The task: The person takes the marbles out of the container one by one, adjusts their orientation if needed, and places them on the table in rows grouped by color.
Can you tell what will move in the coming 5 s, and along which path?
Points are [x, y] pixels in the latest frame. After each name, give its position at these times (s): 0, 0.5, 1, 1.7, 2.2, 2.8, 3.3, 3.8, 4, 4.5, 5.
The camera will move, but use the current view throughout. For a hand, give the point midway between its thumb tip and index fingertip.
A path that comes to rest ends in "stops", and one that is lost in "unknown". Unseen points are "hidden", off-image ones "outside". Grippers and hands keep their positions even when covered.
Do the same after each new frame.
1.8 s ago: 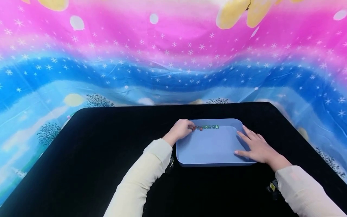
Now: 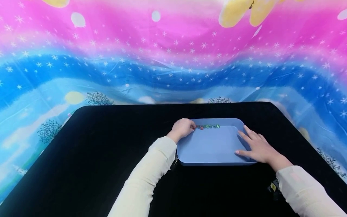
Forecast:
red glass marble: [194, 128] [194, 128] [193, 128] [194, 128] [192, 127] [187, 126] [178, 125] [171, 125] [169, 125] [162, 126] [159, 128]
left hand: [197, 129] [196, 130] [196, 129] [196, 129] [195, 127] [188, 126] [180, 126] [173, 125] [171, 126] [164, 127] [161, 128]

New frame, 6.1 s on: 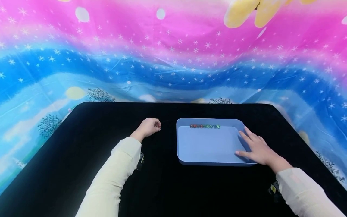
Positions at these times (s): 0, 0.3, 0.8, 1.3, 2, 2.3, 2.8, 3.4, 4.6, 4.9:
left hand: [161, 129] [162, 129] [161, 128] [160, 127] [167, 123] [173, 122] [180, 122] [188, 122] [194, 124] [195, 124]

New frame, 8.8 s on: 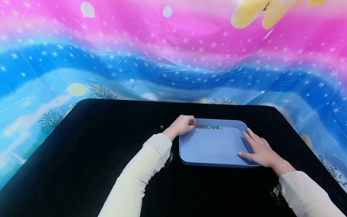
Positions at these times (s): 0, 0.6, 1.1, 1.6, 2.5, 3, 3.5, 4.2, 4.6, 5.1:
red glass marble: [194, 125] [193, 124] [186, 124] [177, 122] [166, 123] [157, 124] [150, 124] stops
left hand: [197, 126] [196, 125] [188, 124] [180, 123] [167, 123] [158, 123] [151, 124] [151, 126] stops

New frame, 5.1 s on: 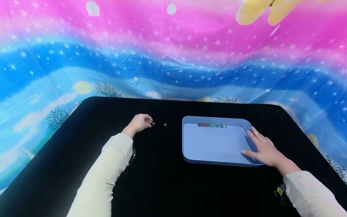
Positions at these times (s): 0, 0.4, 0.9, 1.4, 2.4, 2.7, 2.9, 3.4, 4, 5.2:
left hand: [153, 124] [153, 123] [158, 119] [166, 120] [189, 121] [194, 122] [195, 122] [199, 121] [201, 122] [203, 123]

